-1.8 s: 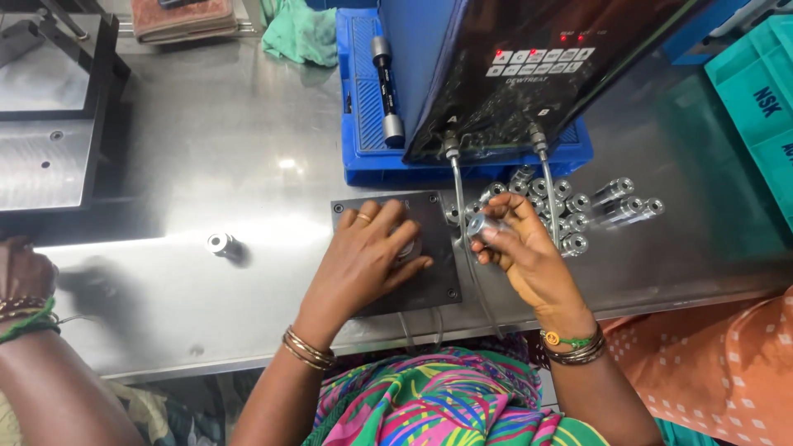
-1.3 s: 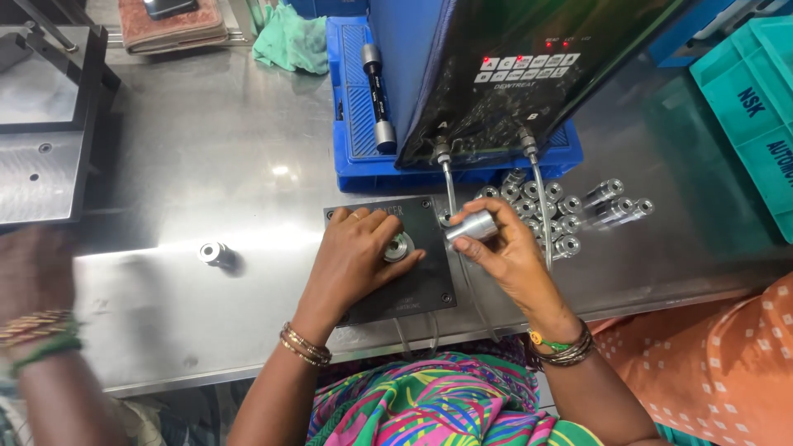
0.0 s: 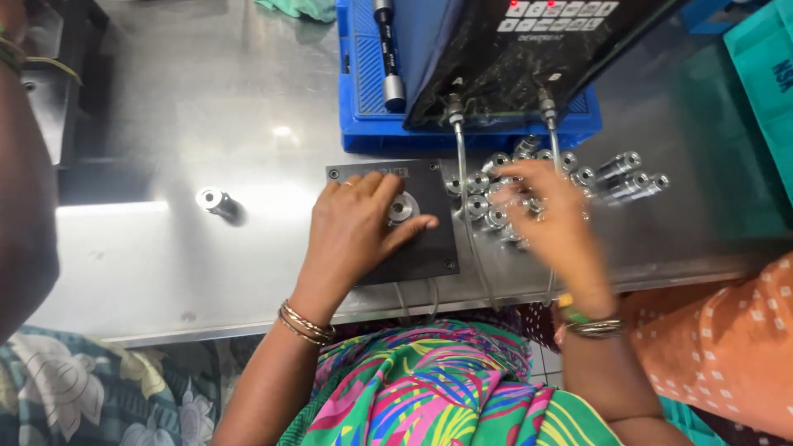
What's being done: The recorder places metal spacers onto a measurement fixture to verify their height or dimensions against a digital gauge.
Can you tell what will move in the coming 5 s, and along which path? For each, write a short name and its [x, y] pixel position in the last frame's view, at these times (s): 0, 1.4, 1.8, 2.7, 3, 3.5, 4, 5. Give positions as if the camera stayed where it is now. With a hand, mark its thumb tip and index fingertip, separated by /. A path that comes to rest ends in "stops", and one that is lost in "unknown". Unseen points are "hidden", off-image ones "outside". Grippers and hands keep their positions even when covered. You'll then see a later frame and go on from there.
steel cylindrical spacer: [399, 208] [414, 206] [281, 176] [217, 195] [217, 195] [217, 195] hidden hidden
steel cylindrical spacer: hidden [578, 179] [404, 213] [406, 217] [413, 212] [427, 205] [345, 161] [224, 208]
steel cylindrical spacer: hidden [592, 217] [444, 222] [536, 202] [529, 199] [531, 187] [417, 210] [412, 207]
left hand: [425, 210]/[391, 192] [437, 212]/[403, 198] [312, 168]/[281, 175] [423, 226]/[412, 207] [410, 245]/[433, 233] [434, 226]/[428, 189] [382, 156]/[342, 149] [432, 216]/[402, 203]
right hand: [494, 207]/[504, 173] [559, 194]/[593, 154] [409, 232]/[405, 184] [543, 169]/[524, 171] [545, 179]/[530, 184] [510, 203]/[530, 168] [409, 228]/[411, 182] [595, 177]/[605, 146]

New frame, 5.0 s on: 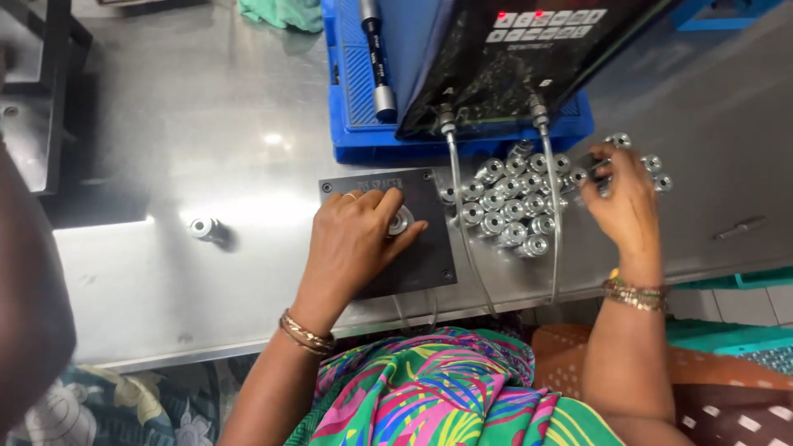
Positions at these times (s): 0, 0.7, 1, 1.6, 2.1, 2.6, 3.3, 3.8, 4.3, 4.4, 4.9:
steel cylindrical spacer: [398, 221] [413, 218] [409, 229] [262, 204] [229, 210] [172, 221] stops
steel cylindrical spacer: hidden [584, 174] [641, 171] [390, 227] [385, 234] [394, 222] [407, 231] [385, 206] [242, 212] [229, 212] [224, 206]
steel cylindrical spacer: hidden hidden [617, 212] [428, 250] [451, 244] [474, 238] [498, 206] [451, 206] [377, 225] [376, 223] [385, 220]
left hand: [420, 228]/[389, 216] [420, 234]/[399, 212] [419, 242]/[402, 217] [301, 188]/[270, 198] [258, 188]/[232, 190] [419, 222]/[384, 204] [402, 245]/[414, 217] [415, 204]/[387, 190] [262, 208]/[240, 212] [246, 208]/[228, 206] [382, 187]/[358, 177]
right hand: [580, 180]/[587, 150] [574, 184]/[595, 160] [629, 175]/[648, 151] [396, 249]/[386, 194] [422, 264]/[382, 204] [444, 233]/[432, 180] [512, 197]/[506, 180] [441, 219]/[449, 187] [376, 248]/[359, 212] [374, 256]/[356, 210] [397, 245]/[392, 192]

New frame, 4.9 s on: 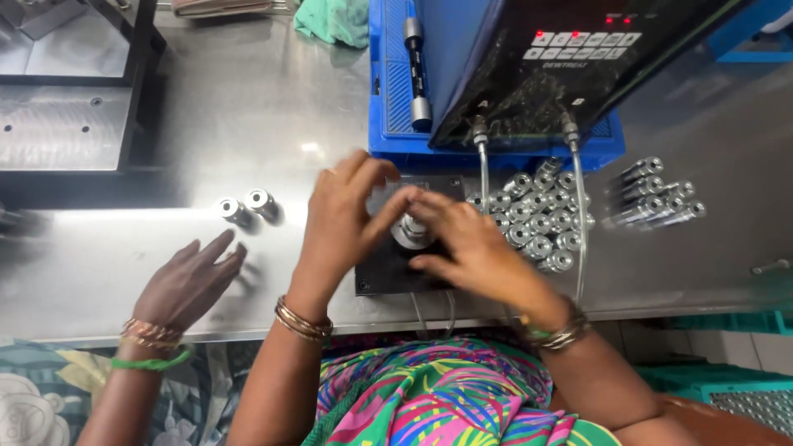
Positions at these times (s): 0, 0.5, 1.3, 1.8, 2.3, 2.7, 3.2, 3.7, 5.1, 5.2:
steel cylindrical spacer: [414, 225] [430, 215] [427, 226] [333, 192] [220, 195] [214, 192] [206, 188] stops
steel cylindrical spacer: hidden hidden hidden [607, 218] [423, 230] [395, 229] [410, 219] hidden [239, 233] [230, 231]
steel cylindrical spacer: hidden hidden hidden [607, 240] [456, 239] [466, 240] [478, 242] [525, 240] [406, 224] [401, 227]
left hand: [412, 193]/[389, 181] [418, 233]/[428, 222] [439, 244]/[425, 217] [368, 189]/[334, 185] [255, 213]/[247, 208] [282, 199]/[271, 189] [427, 221]/[399, 198] [427, 257]/[438, 241] [267, 228]/[240, 222] [258, 209]/[233, 204]
right hand: [421, 251]/[419, 198] [572, 228]/[579, 175] [566, 242]/[574, 194] [587, 219]/[609, 201] [423, 249]/[428, 205] [410, 249]/[390, 209] [457, 244]/[449, 180] [537, 193]/[515, 201] [401, 253]/[386, 200] [396, 259]/[383, 200]

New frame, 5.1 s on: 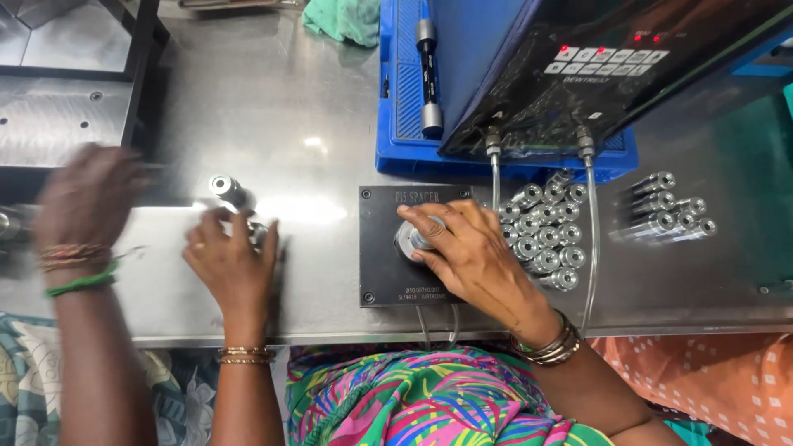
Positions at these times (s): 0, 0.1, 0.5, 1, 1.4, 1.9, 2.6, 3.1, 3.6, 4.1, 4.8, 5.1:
steel cylindrical spacer: [425, 233] [420, 236] [417, 233] [447, 228] [447, 227] [442, 230] [302, 213] [250, 211] [250, 211] [250, 211] [250, 211] hidden
steel cylindrical spacer: hidden hidden hidden hidden [584, 252] [644, 234] [423, 229] [420, 234] [437, 237] [429, 231] [305, 206] [284, 200]
steel cylindrical spacer: hidden hidden hidden hidden hidden [640, 267] hidden hidden [577, 237] [553, 221] [429, 233] [423, 240]
left hand: [281, 227]/[255, 221] [274, 208]/[250, 203] [411, 196]/[393, 184] [452, 242]/[450, 217] [450, 249]/[450, 222] [456, 249]/[439, 219] [327, 210]/[302, 209] [386, 193]/[364, 185] [433, 249]/[444, 226] [454, 243]/[428, 220] [329, 209]/[307, 198] [317, 182]/[297, 165]
right hand: [415, 260]/[404, 207] [411, 266]/[401, 207] [412, 266]/[409, 210] [571, 292]/[587, 240] [573, 268]/[599, 234] [627, 236]/[650, 214] [424, 249]/[410, 198] [429, 283]/[405, 207] [586, 202]/[571, 213] [529, 232]/[549, 200] [417, 246]/[416, 204] [416, 260]/[407, 208]

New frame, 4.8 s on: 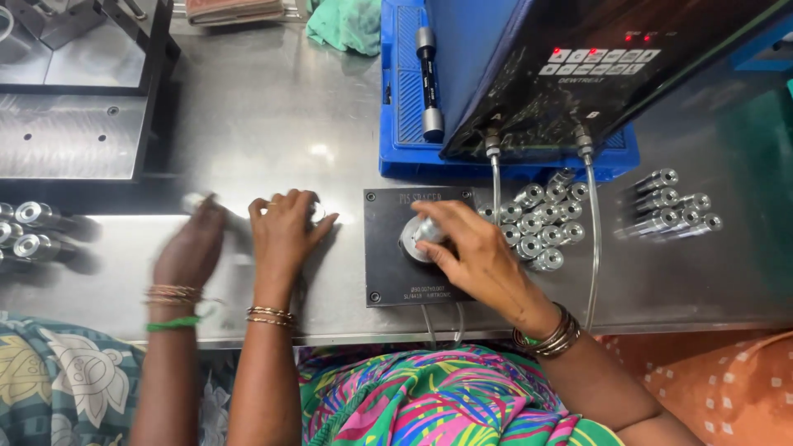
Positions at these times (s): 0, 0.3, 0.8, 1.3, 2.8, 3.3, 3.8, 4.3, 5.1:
steel cylindrical spacer: [311, 211] [291, 206] [255, 197] stops
steel cylindrical spacer: [429, 232] [422, 239] [441, 226] [452, 234] [257, 226] [248, 232] [248, 232] hidden hidden
steel cylindrical spacer: hidden hidden hidden hidden [416, 231] [413, 237] [428, 233] [438, 233] [377, 194]
steel cylindrical spacer: hidden hidden hidden hidden hidden hidden [560, 211] [547, 221] [442, 236]
left hand: [334, 213]/[313, 203] [321, 186]/[302, 170] [461, 236]/[432, 207] [429, 256]/[452, 233] [278, 220]/[253, 222] [398, 197]/[380, 190] [442, 245]/[430, 221] [456, 253]/[447, 218] [418, 197]/[384, 186]
right hand: [419, 246]/[417, 205] [418, 259]/[408, 209] [548, 212]/[561, 179] [560, 245]/[575, 192] [420, 256]/[399, 205] [439, 271]/[410, 208] [560, 192]/[548, 188] [565, 206]/[555, 204] [430, 248]/[432, 212]

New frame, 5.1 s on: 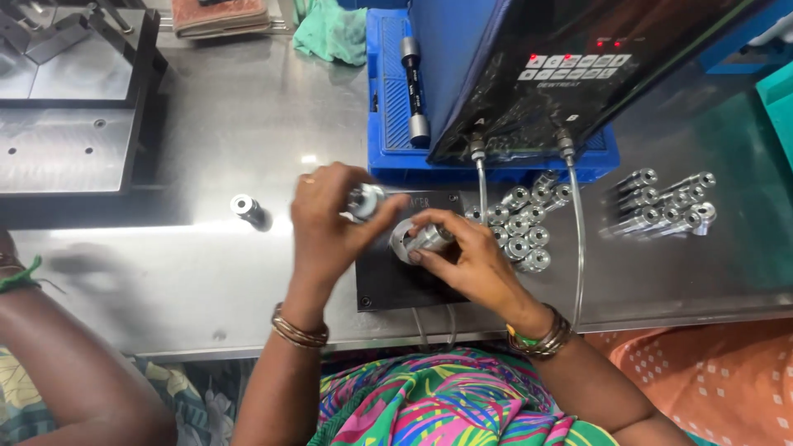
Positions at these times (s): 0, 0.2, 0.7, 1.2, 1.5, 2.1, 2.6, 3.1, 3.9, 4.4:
steel cylindrical spacer: [363, 202] [304, 233] [283, 239] [261, 246] [261, 246] [261, 246] [261, 246] hidden hidden hidden
steel cylindrical spacer: [428, 240] [411, 236] [395, 239] [411, 238] [420, 238] [426, 239] [359, 199] [275, 243] [262, 233] [262, 233]
steel cylindrical spacer: hidden hidden hidden hidden hidden [594, 235] [450, 245] [403, 244] [408, 238] [419, 237]
steel cylindrical spacer: hidden hidden hidden hidden hidden [599, 260] [486, 262] [506, 252] [535, 238] [507, 233]
left hand: [404, 204]/[370, 194] [336, 228]/[307, 227] [310, 205]/[287, 204] [433, 246]/[408, 227] [414, 263]/[434, 242] [435, 259]/[430, 227] [400, 203]/[368, 190] [299, 238]/[275, 234] [415, 260]/[417, 246] [440, 248]/[412, 230]
right hand: [419, 253]/[419, 218] [400, 249]/[400, 212] [388, 265]/[380, 213] [574, 260]/[579, 221] [511, 266]/[541, 223] [580, 241]/[602, 219] [450, 263]/[456, 213] [411, 268]/[388, 223] [540, 207]/[526, 225] [514, 232]/[509, 217]

